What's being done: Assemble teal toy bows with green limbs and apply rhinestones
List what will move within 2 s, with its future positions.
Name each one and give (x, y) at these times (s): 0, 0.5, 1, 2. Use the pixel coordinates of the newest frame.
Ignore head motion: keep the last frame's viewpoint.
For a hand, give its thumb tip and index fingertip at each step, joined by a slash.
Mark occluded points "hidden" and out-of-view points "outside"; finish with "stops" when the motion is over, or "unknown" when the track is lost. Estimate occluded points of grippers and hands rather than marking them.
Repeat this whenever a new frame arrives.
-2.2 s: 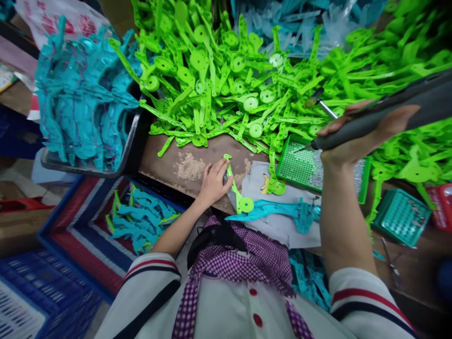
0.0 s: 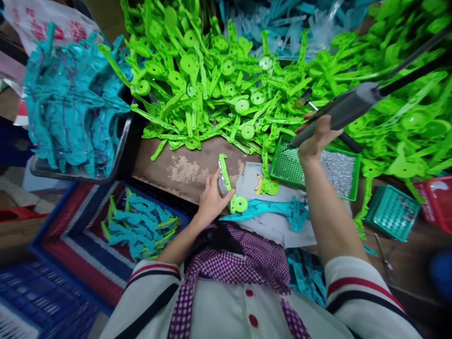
grey electric screwdriver: (339, 111) (337, 113) (270, 147) (229, 168)
left hand: (231, 191)/(220, 170) (235, 199)/(230, 182) (243, 217)/(242, 204) (243, 212)/(242, 208)
right hand: (333, 112)/(313, 118) (331, 107)/(317, 113) (247, 161)/(238, 152) (209, 180)/(220, 169)

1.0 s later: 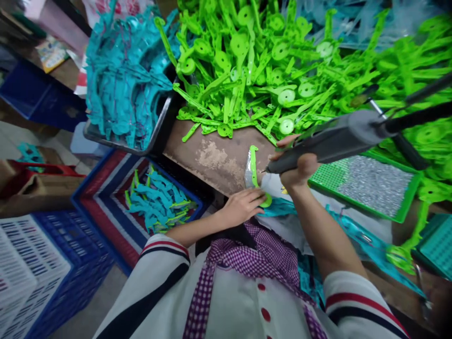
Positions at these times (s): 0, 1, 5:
grey electric screwdriver: (331, 141) (268, 158) (320, 204)
teal toy bow with green limbs: (331, 215) (307, 223) hidden
right hand: (300, 152)/(283, 143) (247, 166)/(256, 158) (293, 211)/(272, 183)

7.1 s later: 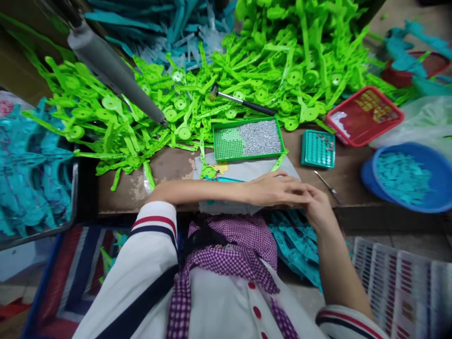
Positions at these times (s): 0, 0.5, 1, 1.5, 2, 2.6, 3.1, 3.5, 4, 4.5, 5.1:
teal toy bow with green limbs: (223, 182) (223, 182) (223, 182) (210, 185) (210, 188) (210, 187) (210, 187) (210, 187) (211, 191) (213, 191) (212, 195)
thin purple string: hidden (253, 211) (242, 204) (259, 194) (257, 187) (240, 204) (233, 213) (278, 186) (290, 192) (285, 183) (281, 183)
left hand: (289, 197)/(306, 197) (244, 206)/(248, 205) (242, 203)/(240, 200) (259, 203)/(262, 188) (258, 193)/(267, 179) (239, 206)/(241, 206) (233, 213)/(233, 215) (268, 177)/(267, 164) (266, 188)/(268, 187) (286, 174)/(288, 172) (280, 176)/(282, 173)
right hand: (296, 187)/(295, 193) (261, 206)/(260, 197) (244, 203)/(242, 207) (260, 197)/(258, 196) (260, 191)/(256, 189) (241, 202)/(243, 202) (233, 210)/(236, 214) (280, 184)/(281, 185) (292, 172)/(291, 174) (293, 173)/(291, 176) (285, 173)/(284, 178)

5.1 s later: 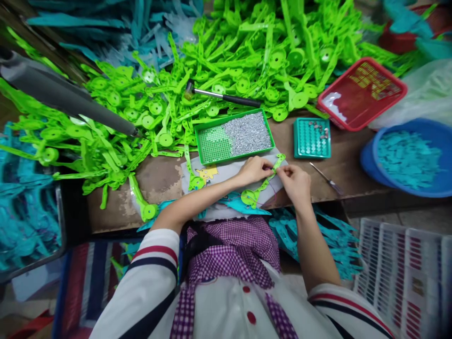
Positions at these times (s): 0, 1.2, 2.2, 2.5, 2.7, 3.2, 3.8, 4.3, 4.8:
left hand: (273, 172)/(274, 169) (274, 175)/(276, 176) (267, 184)/(264, 183) (273, 181)/(270, 188) (283, 188)/(280, 192) (263, 184)/(265, 180) (265, 187)/(262, 188) stops

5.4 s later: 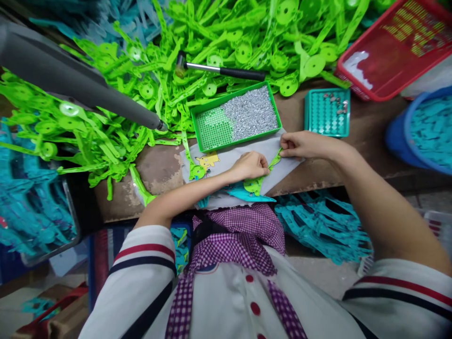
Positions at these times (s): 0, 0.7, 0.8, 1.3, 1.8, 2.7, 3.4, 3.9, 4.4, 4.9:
thin purple string: (275, 161) (277, 151) (278, 158) (277, 157) (276, 159) (275, 159) (275, 159) (275, 158) (274, 158) (270, 162)
left hand: (267, 172)/(266, 172) (267, 173)/(266, 171) (268, 173)/(266, 171) (268, 173)/(277, 162) (268, 171)/(277, 162) (267, 172)/(276, 158) (268, 172)/(277, 167) (268, 172)/(276, 162) (268, 172)/(274, 166) (269, 172)/(272, 165)
right hand: (275, 156)/(285, 151) (279, 117)/(274, 115) (281, 131)/(280, 130) (280, 155)/(278, 155) (281, 160)/(278, 156) (280, 158)/(278, 156) (279, 158)/(278, 157) (279, 157)/(280, 154) (279, 156)/(279, 156) (272, 169)/(268, 161)

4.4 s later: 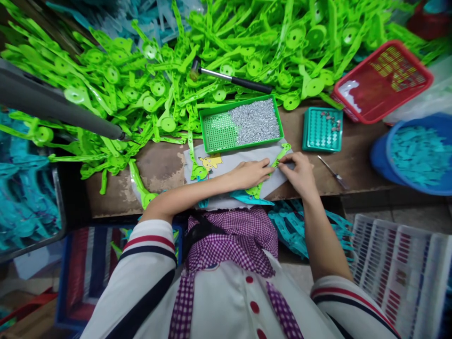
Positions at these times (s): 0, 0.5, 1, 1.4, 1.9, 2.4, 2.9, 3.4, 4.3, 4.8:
thin purple string: (275, 165) (272, 168) (266, 177) (263, 179) (257, 182) (256, 183) (255, 182) (249, 183) (241, 185) (241, 184)
left hand: (269, 177)/(274, 172) (270, 177)/(273, 171) (261, 179)/(260, 181) (256, 188)/(259, 187) (240, 188)/(254, 184) (241, 189)/(254, 185) (242, 189)/(253, 186) (240, 189)/(249, 187) (232, 189)/(239, 190) (231, 187)/(239, 187)
right hand: (280, 164)/(280, 163) (273, 175)/(269, 167) (269, 175)/(267, 168) (267, 174)/(268, 168) (266, 176)/(268, 168) (264, 179)/(268, 168) (263, 179)/(268, 167) (254, 186)/(249, 182) (251, 196)/(244, 186) (253, 196)/(244, 187)

